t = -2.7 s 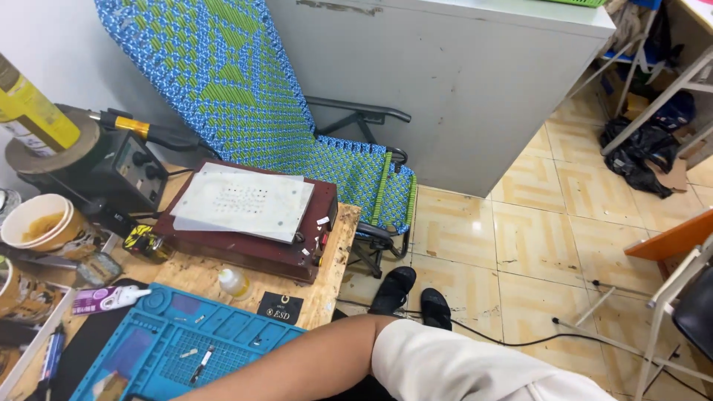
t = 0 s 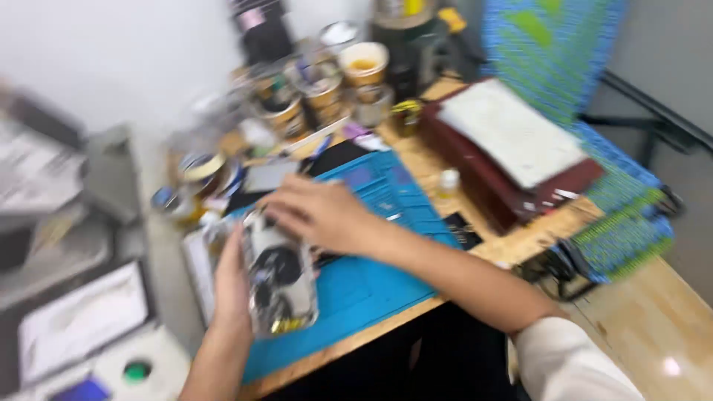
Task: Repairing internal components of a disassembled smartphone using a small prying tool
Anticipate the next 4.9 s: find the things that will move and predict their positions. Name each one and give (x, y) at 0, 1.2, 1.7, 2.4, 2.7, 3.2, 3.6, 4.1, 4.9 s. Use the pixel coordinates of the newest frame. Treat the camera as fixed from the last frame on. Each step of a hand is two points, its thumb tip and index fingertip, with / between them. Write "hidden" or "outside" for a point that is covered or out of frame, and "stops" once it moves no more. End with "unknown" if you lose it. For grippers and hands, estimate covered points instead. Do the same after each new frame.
opened smartphone chassis: (278, 275) (275, 299) stops
left hand: (242, 205)/(271, 198) (240, 253)/(291, 248) stops
right hand: (269, 215)/(258, 206) (257, 244)/(248, 238) (256, 247)/(248, 242) (260, 249)/(249, 243) (255, 251)/(244, 245) (256, 252)/(245, 246) (258, 248)/(252, 244) (256, 249)/(250, 244) (261, 242)/(258, 237)

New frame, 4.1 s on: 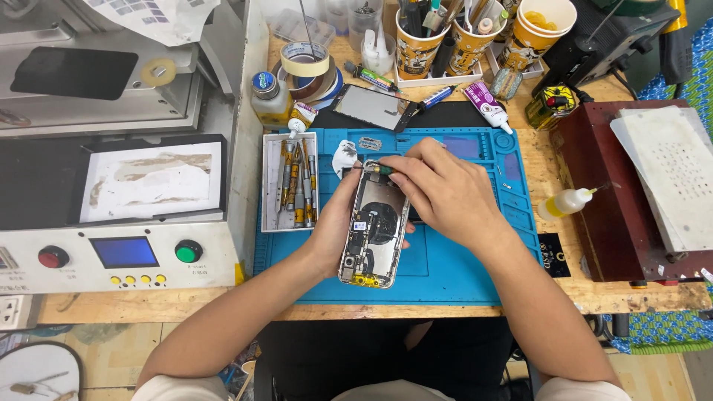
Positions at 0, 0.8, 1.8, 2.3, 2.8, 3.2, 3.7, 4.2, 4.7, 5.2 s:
opened smartphone chassis: (375, 225) (377, 225) hidden hidden hidden (394, 221) (379, 222) stops
small green and orange prying tool: (387, 170) (391, 167) hidden hidden hidden (416, 164) (396, 165) (392, 167) (390, 165) (392, 171)
right hand: (394, 172)/(388, 163) (397, 167)/(396, 160) (363, 222)/(348, 167) unknown

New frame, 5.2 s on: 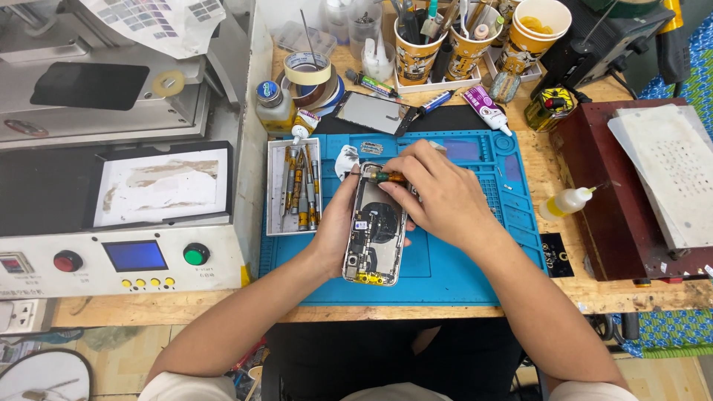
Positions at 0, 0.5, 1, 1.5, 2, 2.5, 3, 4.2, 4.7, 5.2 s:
small green and orange prying tool: (388, 176) (387, 176) (387, 177) (389, 173) (386, 172) (385, 173) (394, 169) (391, 166) (391, 166) (396, 163)

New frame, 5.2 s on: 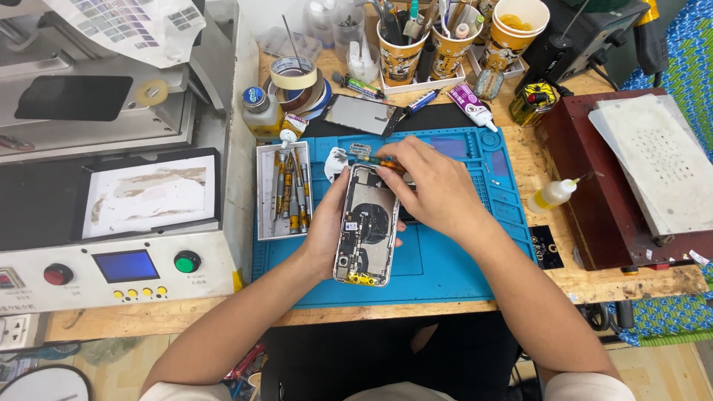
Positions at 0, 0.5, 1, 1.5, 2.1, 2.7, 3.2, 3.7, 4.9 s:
small green and orange prying tool: (381, 163) (381, 163) (379, 167) (376, 167) (371, 176) (380, 170) (380, 172) (374, 174) (370, 177)
right hand: (383, 170)/(379, 157) (382, 170)/(379, 155) (379, 170)/(377, 159) (382, 168)/(374, 159) (379, 179)/(372, 170) (380, 177)/(374, 165) (377, 179)/(374, 167) (375, 180)/(369, 168) (375, 181)/(368, 172)

